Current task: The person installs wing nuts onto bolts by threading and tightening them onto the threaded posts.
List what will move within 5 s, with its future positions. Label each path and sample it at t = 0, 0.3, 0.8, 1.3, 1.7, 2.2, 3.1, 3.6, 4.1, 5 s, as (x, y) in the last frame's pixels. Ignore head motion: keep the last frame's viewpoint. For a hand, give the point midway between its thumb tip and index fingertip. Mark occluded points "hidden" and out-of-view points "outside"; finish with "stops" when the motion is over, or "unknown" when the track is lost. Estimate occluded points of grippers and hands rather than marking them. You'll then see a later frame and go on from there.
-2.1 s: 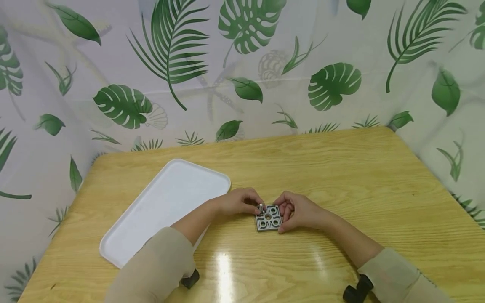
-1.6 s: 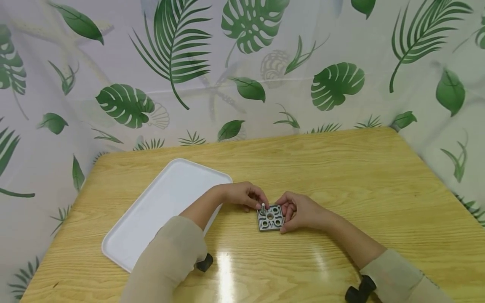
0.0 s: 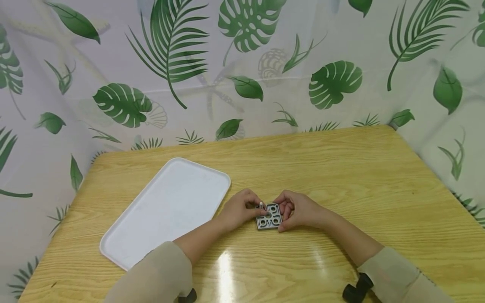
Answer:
left hand: (272, 205) (270, 206) (268, 202) (268, 202) (269, 201) (268, 191) (271, 204) (269, 202) (268, 199) (270, 204)

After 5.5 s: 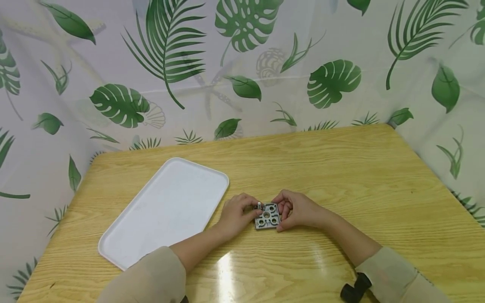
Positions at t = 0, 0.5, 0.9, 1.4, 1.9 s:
left hand: (268, 204) (266, 200) (265, 199) (266, 200) (262, 193)

